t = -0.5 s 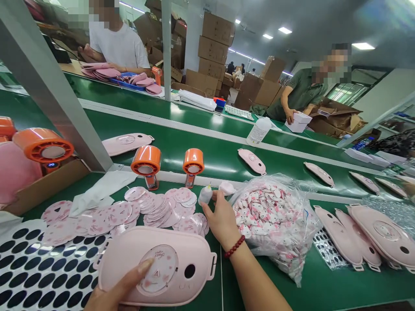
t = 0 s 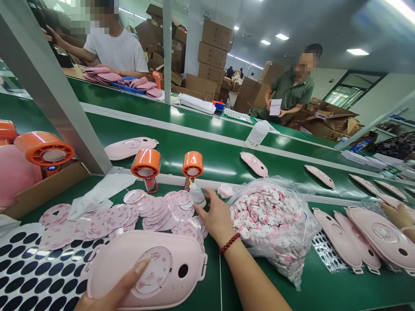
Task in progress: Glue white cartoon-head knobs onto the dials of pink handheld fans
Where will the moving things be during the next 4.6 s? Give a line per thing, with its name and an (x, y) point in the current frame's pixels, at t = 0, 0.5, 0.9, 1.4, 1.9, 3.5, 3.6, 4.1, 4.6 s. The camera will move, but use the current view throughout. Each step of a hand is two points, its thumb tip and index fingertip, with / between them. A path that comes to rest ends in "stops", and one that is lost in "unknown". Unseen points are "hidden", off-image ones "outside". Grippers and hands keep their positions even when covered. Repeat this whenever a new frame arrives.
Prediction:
pink oval fan shell with dial: hidden (139, 270) (143, 281) (135, 288) (135, 285) hidden hidden (155, 259) (158, 269)
white cartoon-head knob: hidden (209, 219) (209, 219) (209, 219) (209, 219) (207, 209) (207, 209) (196, 230) (174, 274)
small glue bottle with yellow nozzle: (197, 194) (215, 250) (238, 284) (219, 299) (217, 292) (214, 190) stops
right hand: (196, 205)/(201, 191) (217, 269)/(212, 240) (248, 306)/(234, 266) (212, 301)/(213, 287) (212, 296)/(211, 284) (212, 215)/(209, 219) (212, 215)/(209, 219) (198, 239)/(190, 226) (183, 277)/(174, 274)

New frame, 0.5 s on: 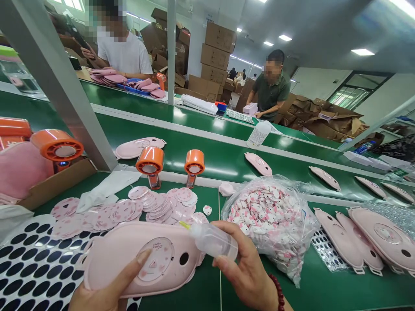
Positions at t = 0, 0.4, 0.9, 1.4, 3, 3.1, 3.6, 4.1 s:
pink oval fan shell with dial: (143, 258) (146, 267) (139, 273) (139, 271) hidden hidden (158, 249) (161, 258)
white cartoon-head knob: (207, 210) (207, 210) (207, 210) (207, 210) (207, 205) (208, 206) (197, 224) (175, 261)
small glue bottle with yellow nozzle: (214, 241) (235, 269) (217, 281) (215, 277) (215, 187) stops
left hand: (150, 248)/(131, 231) (161, 260)/(141, 247) (159, 272)/(136, 257) (159, 270)/(139, 256) unknown
right hand: (216, 258)/(212, 231) (243, 287)/(231, 255) (210, 283)/(211, 272) (210, 279)/(210, 269) (213, 211)/(209, 215) (213, 211)/(210, 215) (198, 231)/(191, 220) (183, 264)/(175, 262)

